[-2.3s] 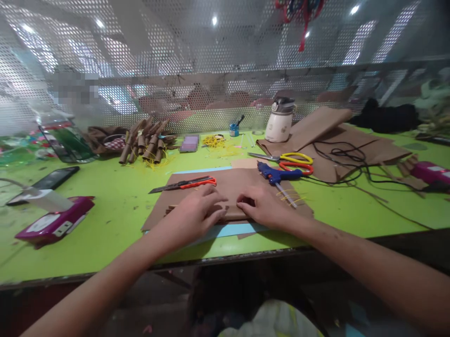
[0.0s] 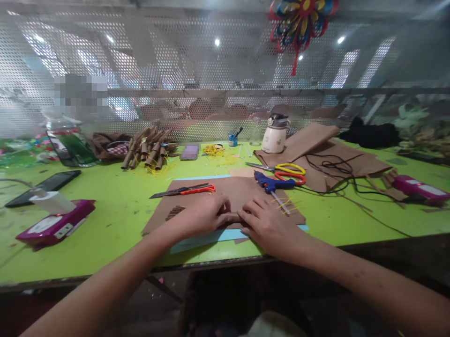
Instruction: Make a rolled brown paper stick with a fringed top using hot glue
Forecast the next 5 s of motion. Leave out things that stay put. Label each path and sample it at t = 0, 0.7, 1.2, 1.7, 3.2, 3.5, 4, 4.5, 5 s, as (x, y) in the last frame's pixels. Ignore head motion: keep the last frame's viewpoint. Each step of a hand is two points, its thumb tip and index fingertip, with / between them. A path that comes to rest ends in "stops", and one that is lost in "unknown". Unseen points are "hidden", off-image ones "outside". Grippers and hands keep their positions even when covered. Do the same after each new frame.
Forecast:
rolled brown paper stick with fringed top and yellow string: (231, 217) (229, 208) (231, 203) (230, 199) (222, 163) (220, 167) (209, 160) (229, 155) (231, 158)
left hand: (236, 215)/(227, 216) (232, 210)/(229, 214) (229, 204)/(228, 207) (226, 199)/(225, 202) (234, 180)/(241, 176) (228, 174)/(233, 174) (219, 169)/(222, 168) (231, 180)/(234, 177) (233, 180)/(237, 177)
right hand: (242, 230)/(241, 221) (243, 225)/(239, 206) (242, 213)/(241, 204) (242, 200)/(245, 204) (240, 188)/(232, 208) (239, 197)/(227, 213) (268, 264)/(255, 279) (248, 178)/(237, 170) (245, 179)/(233, 176)

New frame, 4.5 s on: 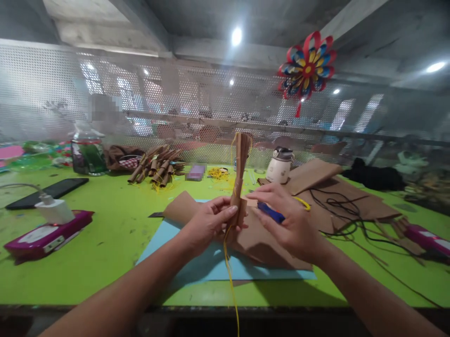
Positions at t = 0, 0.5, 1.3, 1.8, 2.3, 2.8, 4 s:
rolled brown paper stick with fringed top and yellow string: (238, 183) (240, 187) (231, 185) (251, 193) (256, 195) (256, 197) (251, 196)
left hand: (239, 209)/(241, 206) (241, 210)/(244, 207) (236, 204)/(234, 204) (253, 219)/(248, 214) stops
right hand: (257, 210)/(246, 200) (252, 210)/(241, 205) (254, 204)/(251, 199) (253, 200)/(255, 203) (251, 203)/(252, 211) (249, 205)/(254, 214) (253, 201)/(255, 211)

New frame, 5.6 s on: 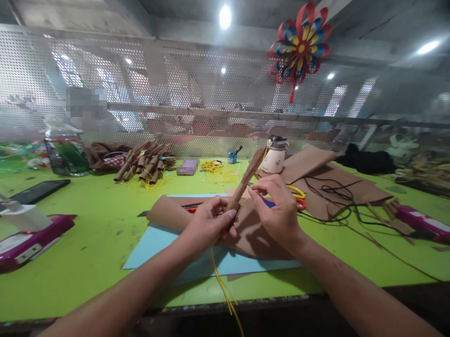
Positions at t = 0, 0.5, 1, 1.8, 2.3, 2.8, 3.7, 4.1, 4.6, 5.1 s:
rolled brown paper stick with fringed top and yellow string: (240, 188) (244, 192) (239, 192) (242, 192) (239, 190) (243, 193) (232, 186) stops
left hand: (242, 212)/(238, 211) (244, 215)/(240, 213) (241, 211)/(238, 211) (243, 211)/(239, 211) (241, 210)/(238, 211) (244, 213)/(240, 215) (232, 205)/(233, 209) stops
right hand: (253, 192)/(250, 193) (249, 193)/(252, 201) (248, 199)/(247, 198) (246, 200)/(247, 208) (247, 200)/(245, 198) (245, 199)/(246, 205) (273, 175)/(276, 171) (285, 164)/(287, 179) (275, 175)/(277, 170) (276, 171)/(277, 174)

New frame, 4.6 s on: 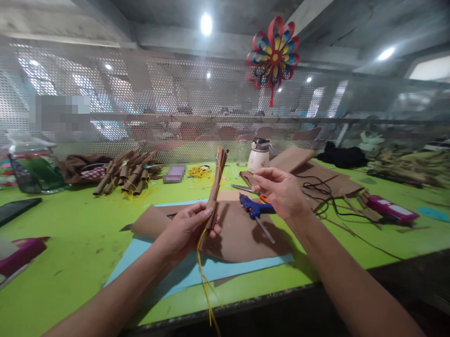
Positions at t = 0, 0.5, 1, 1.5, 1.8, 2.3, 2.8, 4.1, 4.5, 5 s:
rolled brown paper stick with fringed top and yellow string: (214, 190) (214, 190) (211, 192) (206, 192) (202, 192) (209, 191) (211, 193) stops
blue hot glue gun: (253, 208) (253, 208) (253, 208) (260, 194) (264, 186) (253, 199) (254, 200) (254, 205) (257, 199) (254, 207)
left hand: (215, 212)/(216, 214) (215, 211)/(216, 213) (212, 212)/(214, 210) (209, 209)/(213, 207) (207, 208)/(211, 206) (213, 210)/(216, 204) (215, 210)/(220, 205) stops
right hand: (254, 179)/(257, 174) (255, 176)/(257, 178) (250, 185)/(253, 190) unknown

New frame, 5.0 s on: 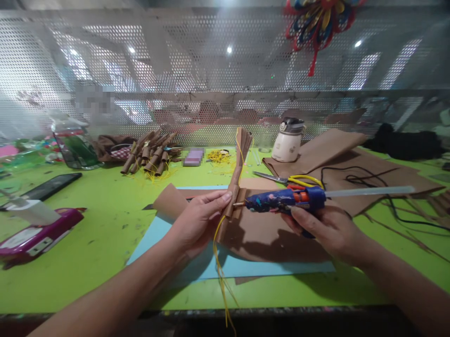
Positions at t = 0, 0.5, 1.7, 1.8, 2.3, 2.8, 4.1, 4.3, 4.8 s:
blue hot glue gun: (289, 200) (295, 191) (291, 205) (292, 201) (287, 209) (286, 210) (292, 196) (295, 193) (300, 189)
right hand: (289, 210)/(298, 233) (293, 198)/(293, 219) (287, 218)/(288, 231) (289, 214)/(291, 230) (285, 222)/(289, 234) (285, 225)/(292, 238) (289, 207)/(296, 227) (291, 203)/(297, 224) (297, 199)/(299, 218)

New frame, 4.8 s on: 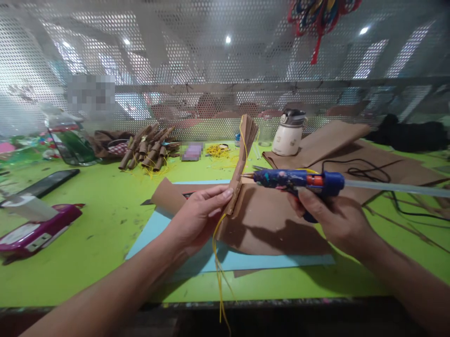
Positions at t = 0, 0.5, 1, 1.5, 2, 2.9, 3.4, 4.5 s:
rolled brown paper stick with fringed top and yellow string: (238, 172) (236, 159) (233, 157) (233, 163) (241, 166) (245, 178) stops
blue hot glue gun: (301, 182) (320, 166) (275, 204) (278, 221) stops
left hand: (240, 196)/(246, 190) (236, 193)/(240, 192) (236, 196)/(239, 188) (237, 197)/(242, 190) (240, 200)/(250, 190) (240, 200)/(250, 201) (247, 209)/(254, 197) (245, 220)/(257, 196)
right hand: (297, 192)/(299, 212) (303, 178)/(304, 171) (286, 212)/(272, 191) (253, 199)/(259, 211) (238, 202)/(245, 212) (240, 200)/(247, 214) (239, 199)/(241, 207) (239, 194)/(240, 211)

